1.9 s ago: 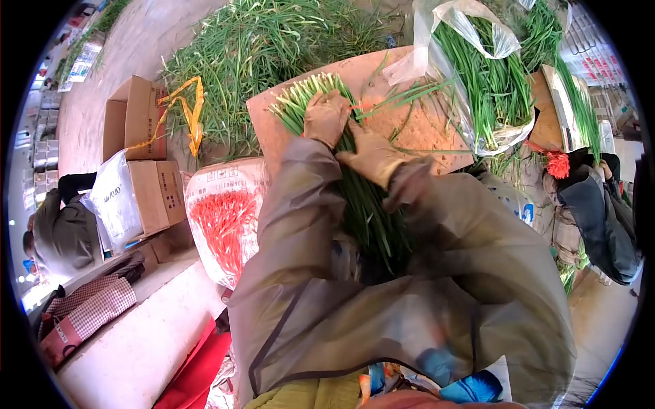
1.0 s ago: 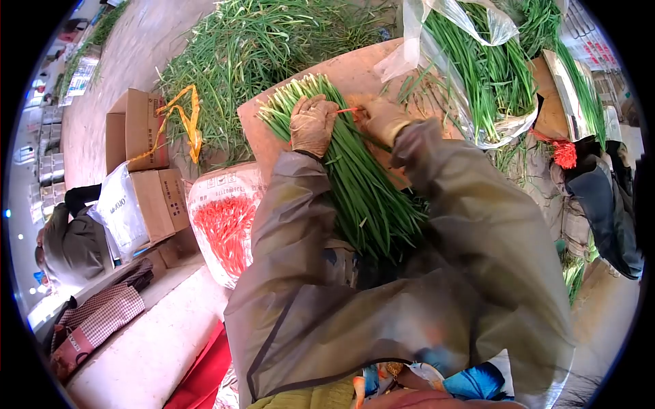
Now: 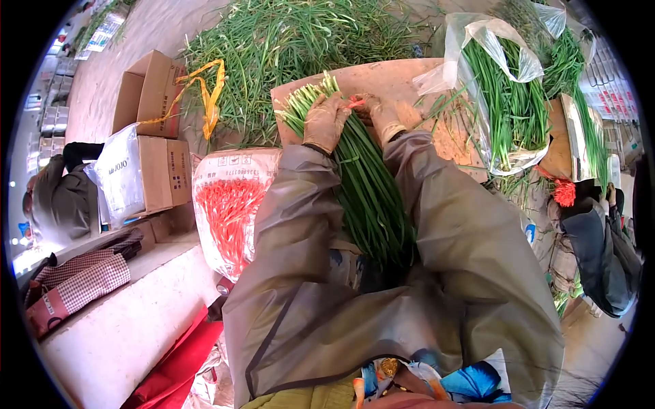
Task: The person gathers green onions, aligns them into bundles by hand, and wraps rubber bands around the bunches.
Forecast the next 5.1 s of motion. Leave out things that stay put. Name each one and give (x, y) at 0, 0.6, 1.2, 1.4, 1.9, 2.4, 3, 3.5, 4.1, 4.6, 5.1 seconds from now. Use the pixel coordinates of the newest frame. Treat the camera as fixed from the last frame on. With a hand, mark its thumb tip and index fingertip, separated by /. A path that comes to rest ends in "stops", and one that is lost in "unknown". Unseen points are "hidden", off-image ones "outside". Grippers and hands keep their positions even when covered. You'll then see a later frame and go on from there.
large bundle of green onions: (356, 169) (363, 174) (365, 173) (369, 173) (366, 172) (360, 164) (519, 216) (498, 149) (423, 161) (413, 165) (402, 160)
red tie band: (354, 103) (358, 102) (355, 102) (363, 95) (343, 107) (340, 112) (429, 152) (404, 172) (448, 129) (420, 159) (412, 168)
left hand: (349, 109)/(345, 105) (349, 103)/(343, 98) (353, 103)/(347, 98) (355, 105)/(348, 96) (358, 121)/(335, 90) (336, 135)/(318, 123) (458, 185)/(495, 171) (451, 157)/(473, 146) (403, 187)/(394, 139) (418, 134)/(398, 104) (419, 147)/(408, 119)
right hand: (356, 98)/(354, 97) (351, 104)/(353, 103) (355, 102)/(354, 102) (355, 98)/(355, 98) (339, 94)/(340, 93) (360, 138)/(361, 124) (489, 167)/(481, 147) (426, 141)/(427, 128) (401, 207)/(394, 188) (433, 185)/(425, 188) (447, 152)/(437, 153)

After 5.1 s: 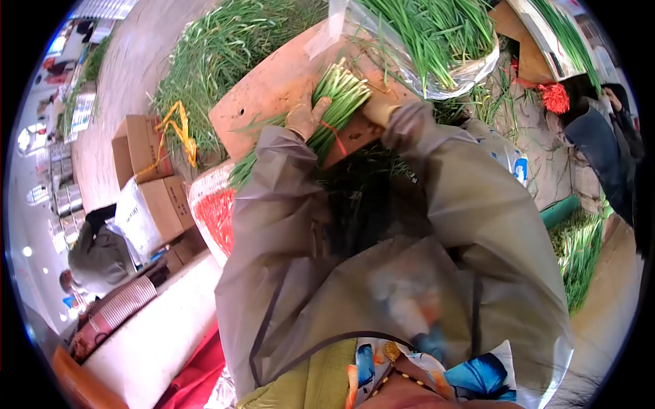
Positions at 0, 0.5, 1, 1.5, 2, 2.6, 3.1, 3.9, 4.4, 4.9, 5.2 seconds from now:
large bundle of green onions: (315, 125) (291, 144) (287, 141) (288, 131) (353, 220) (275, 128) (265, 204) (232, 238) (226, 243) (227, 258) (230, 266)
red tie band: (330, 128) (318, 116) (316, 114) (306, 117) (346, 198) (306, 201) (286, 203) (244, 230) (232, 238) (222, 257) (250, 257)
left hand: (325, 107)/(308, 87) (255, 175)/(232, 143) (321, 119)/(306, 106) (328, 129)/(288, 116) (303, 259)/(267, 192) (278, 182)/(242, 145) (236, 224)/(251, 176) (213, 268)/(226, 214) (206, 272)/(219, 219) (205, 276)/(213, 257) (215, 287)/(226, 239)
right hand: (355, 99)/(354, 104) (332, 134)/(339, 141) (314, 113)/(318, 124) (358, 122)/(362, 127) (400, 190)/(323, 169) (297, 159)/(290, 112) (314, 309)/(284, 271) (369, 285)/(373, 277) (380, 271)/(385, 264) (370, 290)/(361, 268) (424, 239)/(421, 229)

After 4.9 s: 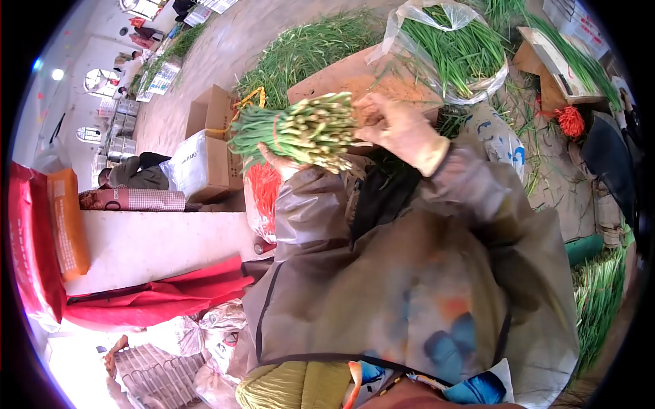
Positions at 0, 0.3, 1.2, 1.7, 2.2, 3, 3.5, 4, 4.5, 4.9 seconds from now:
large bundle of green onions: (278, 131) (278, 134) (278, 132) (235, 157) (229, 181) (300, 124) (290, 142) (292, 135) (231, 215) (278, 352)
red tie band: (275, 129) (295, 133) (297, 129) (235, 157) (261, 171) (343, 151) (347, 164) (350, 169) (287, 199) (283, 341)
single green onion stalk: hidden hidden (347, 117) (360, 64) hidden hidden hidden hidden hidden hidden
left hand: (253, 147)/(273, 117) (261, 140)/(284, 118) (265, 137)/(286, 113) (217, 170)/(230, 144) (225, 186)/(236, 163) (297, 164)/(313, 133) (291, 160)/(298, 142) (293, 152)/(294, 139) (236, 241)/(224, 227) (275, 359)/(273, 348)
right hand: (369, 130)/(365, 112) (408, 108)/(408, 106) (350, 119)/(355, 111) (452, 30)/(449, 28) (335, 96)/(320, 85) (337, 135)/(321, 144) (289, 108)/(292, 99) (283, 123)/(285, 111) (214, 193)/(205, 173) (299, 113)/(293, 103)

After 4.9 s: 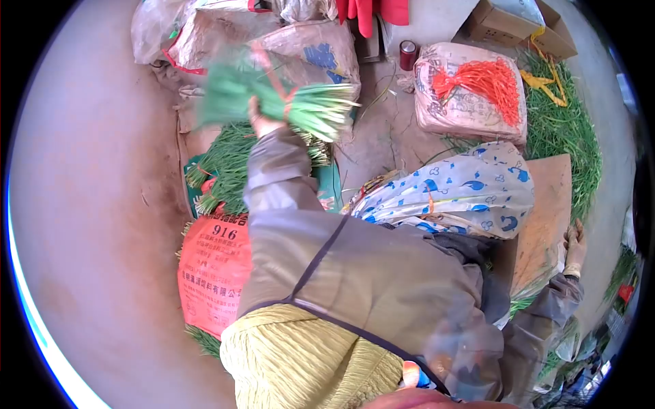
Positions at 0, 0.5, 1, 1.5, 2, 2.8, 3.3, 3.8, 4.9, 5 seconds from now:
large bundle of green onions: (268, 100) (254, 132) (254, 132) hidden hidden hidden hidden hidden hidden hidden
red tie band: (289, 104) (264, 126) hidden hidden hidden hidden hidden hidden hidden hidden
red tie band: hidden hidden hidden (514, 126) (537, 168) (558, 233) (540, 251) (545, 246) stops
small bunch of green onions: hidden hidden hidden hidden hidden hidden hidden (522, 318) (504, 338) (498, 338)
left hand: (254, 98)/(269, 85) (332, 108)/(334, 108) (511, 128)/(513, 124) (546, 135)/(545, 130) (572, 233)/(573, 231) (562, 249)/(565, 248) (546, 273)/(552, 272) (534, 287)/(539, 288) (503, 349)/(527, 359) (494, 351)/(501, 356)
right hand: (571, 225)/(578, 217) (534, 222)/(540, 221) (513, 218)/(528, 206) (537, 228)/(544, 223) (501, 272)/(503, 266) (527, 256)/(535, 251) (517, 316)/(513, 320) (509, 319)/(508, 324) (487, 367)/(493, 358) (493, 365)/(501, 354)

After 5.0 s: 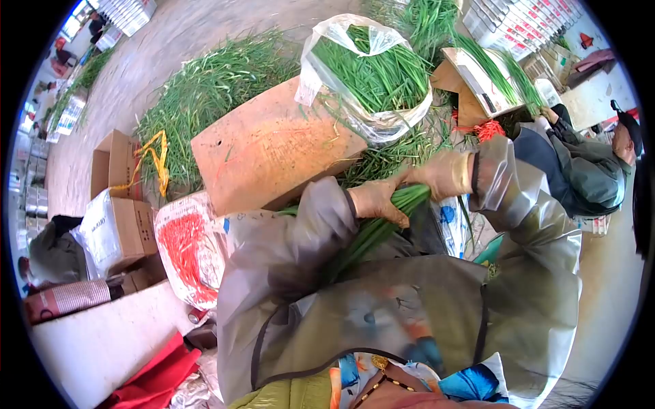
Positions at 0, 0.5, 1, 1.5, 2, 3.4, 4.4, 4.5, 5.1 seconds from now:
small bunch of green onions: (384, 220) (326, 147) (327, 171) (285, 242) (304, 250) (355, 228) (361, 235) (364, 234) (266, 186)
left hand: (404, 221)/(416, 181) (292, 144)/(308, 132) (331, 176)/(338, 167) (296, 282)/(305, 242) (311, 280)/(322, 262) (308, 213)/(327, 180) (321, 222)/(347, 183) (330, 220)/(357, 190) (166, 215)/(169, 214)
right hand: (433, 191)/(416, 178) (350, 171)/(341, 141) (323, 157)/(320, 150) (369, 141)/(369, 127) (329, 190)/(320, 179) (364, 227)/(344, 237) (359, 143)/(354, 127) (310, 166)/(295, 144) (390, 123)/(384, 108)

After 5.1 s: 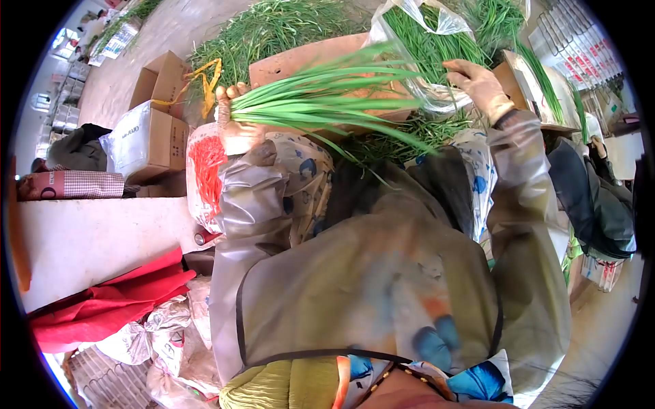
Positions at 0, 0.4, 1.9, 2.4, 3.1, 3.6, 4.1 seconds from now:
small bunch of green onions: (322, 102) (337, 104) (322, 98) stops
handful of green onions: hidden hidden (473, 61) (462, 51) (414, 44) (416, 52) (431, 28)
left hand: (220, 96)/(225, 94) (266, 80)/(277, 72) (363, 77)/(363, 68) (370, 80)/(371, 72) (377, 84)/(378, 74) (380, 90)/(382, 80) (376, 88)/(376, 78)
right hand: (449, 74)/(445, 63) (365, 95)/(358, 59) (465, 80)/(477, 77) (458, 72)/(473, 66) (434, 79)/(444, 73) (415, 82)/(437, 75) (463, 55)/(467, 46)

